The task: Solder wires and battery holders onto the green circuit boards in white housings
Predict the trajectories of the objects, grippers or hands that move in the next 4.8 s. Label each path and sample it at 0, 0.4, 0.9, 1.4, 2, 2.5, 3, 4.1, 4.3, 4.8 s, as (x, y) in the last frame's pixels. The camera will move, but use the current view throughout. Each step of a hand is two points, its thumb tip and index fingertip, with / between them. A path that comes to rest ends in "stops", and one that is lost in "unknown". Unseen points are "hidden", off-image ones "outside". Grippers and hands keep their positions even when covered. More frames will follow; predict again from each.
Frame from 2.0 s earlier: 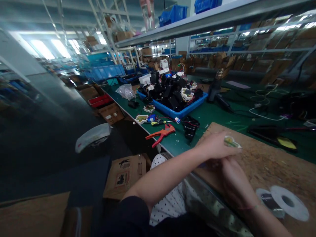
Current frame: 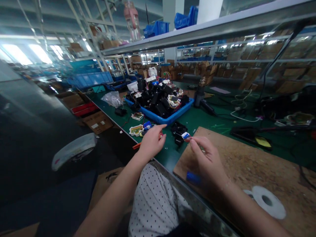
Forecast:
small white connector: (186, 136) (182, 164) (184, 172) (184, 172) (184, 173) (185, 173) (186, 171) (186, 173) stops
left hand: (170, 134)/(169, 126) (183, 165)/(184, 163) (186, 174)/(184, 173) (186, 173)/(184, 174) (187, 177)/(183, 173) (188, 176)/(185, 174) (186, 173)/(186, 172) (187, 174)/(186, 172) (187, 175)/(187, 171) (189, 179)/(187, 172)
right hand: (192, 141)/(186, 140) (191, 173)/(185, 164) (189, 177)/(184, 170) (190, 177)/(186, 172) (190, 177)/(184, 171) (191, 177)/(184, 172) (192, 176)/(185, 169) (195, 178)/(186, 171) (194, 176)/(186, 170) (191, 178)/(187, 172)

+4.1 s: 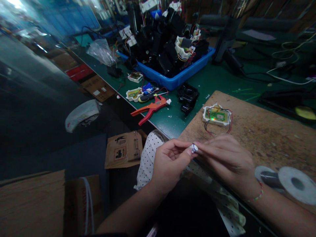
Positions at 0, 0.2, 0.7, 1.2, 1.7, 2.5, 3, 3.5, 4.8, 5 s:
small white connector: (194, 148) (194, 147) (196, 149) (193, 153) (195, 153) (192, 154) (194, 152) (192, 153) (194, 148) (200, 144)
left hand: (195, 149)/(193, 146) (195, 149)/(195, 145) (196, 155)/(195, 147) (193, 157)/(192, 152) (195, 156)/(193, 152) (195, 157)/(191, 153) (193, 153)/(191, 150) (188, 152)/(188, 147) (189, 149)/(188, 154) (194, 145)/(194, 148)
right hand: (204, 153)/(195, 147) (204, 152)/(195, 144) (200, 153)/(196, 147) (199, 158)/(193, 155) (200, 159)/(193, 152) stops

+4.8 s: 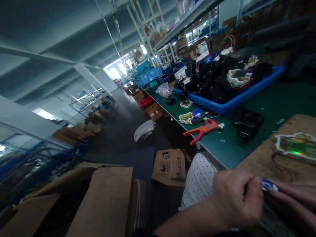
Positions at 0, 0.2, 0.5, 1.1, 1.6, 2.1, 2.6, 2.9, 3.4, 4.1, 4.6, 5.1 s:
blue battery pack with wires: (291, 194) (291, 194) (291, 194) (291, 194) (291, 194) (291, 194) (291, 194) (291, 194) (291, 194) (279, 187) (281, 167) (256, 168)
small white connector: (268, 185) (279, 182) (287, 184) (279, 176) (280, 175) (282, 174) (285, 173) (283, 171) (279, 170) (219, 168) (215, 170) (244, 168)
left hand: (260, 184)/(259, 191) (268, 180)/(268, 185) (279, 182)/(273, 185) (267, 171)/(272, 183) (281, 179)/(279, 185) (274, 175)/(278, 182) (282, 173)/(280, 181) (278, 172)/(276, 178) (274, 163)/(277, 179) (227, 170)/(223, 175) (222, 171)/(221, 177) (255, 175)/(250, 174)

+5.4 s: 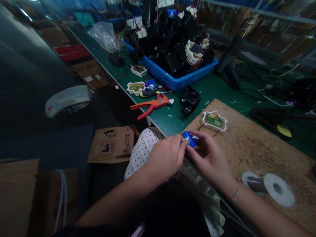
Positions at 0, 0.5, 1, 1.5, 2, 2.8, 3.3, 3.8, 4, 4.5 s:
blue battery pack with wires: (189, 140) (189, 140) (190, 140) (191, 139) (191, 139) (191, 139) (188, 139) (195, 135) (196, 135) (189, 129)
small white connector: hidden hidden hidden (185, 138) (185, 139) hidden hidden (154, 120) (146, 117) hidden
left hand: (187, 143)/(185, 147) (188, 141)/(186, 146) (186, 140)/(186, 147) (189, 139)/(188, 144) (191, 140)/(188, 144) (187, 142)/(188, 147) (184, 145)/(183, 149) (154, 120)/(159, 121) (147, 120)/(150, 119) (117, 127)/(118, 128)
right hand: (187, 148)/(190, 134) (187, 149)/(190, 136) (187, 148)/(192, 136) (189, 146)/(193, 136) (189, 147)/(194, 135) (189, 148)/(194, 136) (188, 147)/(193, 137) (195, 140)/(198, 131) (194, 140)/(198, 130) unknown

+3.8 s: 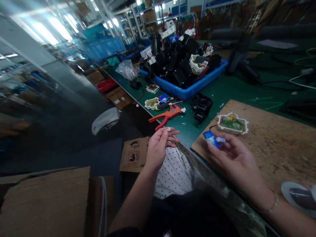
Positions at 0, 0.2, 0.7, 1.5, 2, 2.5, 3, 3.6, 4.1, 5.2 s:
green circuit board in white housing: (233, 124) (233, 124) (233, 124) (233, 124) (229, 124) (246, 144) (248, 148) (252, 151) (251, 151) (260, 155)
blue battery pack with wires: (211, 140) (212, 140) (204, 134) (193, 126) stops
small white connector: (168, 130) (161, 128) hidden hidden hidden hidden hidden hidden hidden hidden
left hand: (168, 130)/(173, 130) (163, 130)/(165, 129) (140, 138)/(140, 139) (150, 156)/(148, 157) (151, 156)/(149, 157) (154, 147)/(155, 146) (229, 145)/(226, 151) (240, 121)/(237, 128) (208, 119)/(204, 114) (259, 137)/(258, 138)

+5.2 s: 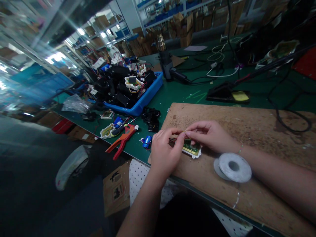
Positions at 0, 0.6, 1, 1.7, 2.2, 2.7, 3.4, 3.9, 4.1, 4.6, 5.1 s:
orange and red wire stripper: (123, 138) (123, 138) (124, 136) (132, 153) (173, 156) (173, 158) (173, 159) (174, 161) (174, 160) (172, 156) (167, 163)
left hand: (182, 134)/(182, 135) (181, 134)/(185, 130) (126, 140)/(119, 136) (132, 169)/(140, 159) (173, 180)/(182, 172) (171, 175)/(176, 168) (170, 178)/(178, 175) (173, 180)/(178, 182) (174, 179)/(178, 183) (174, 175)/(180, 180) (176, 208)/(181, 172)
right hand: (185, 136)/(184, 135) (186, 136)/(184, 134) (186, 133)/(185, 134) (183, 137)/(183, 136) (186, 141)/(183, 139) (186, 143)/(180, 140) (187, 145)/(180, 142) (188, 144)/(180, 142) (187, 144)/(181, 142) (183, 140)/(182, 139) (185, 131)/(188, 133)

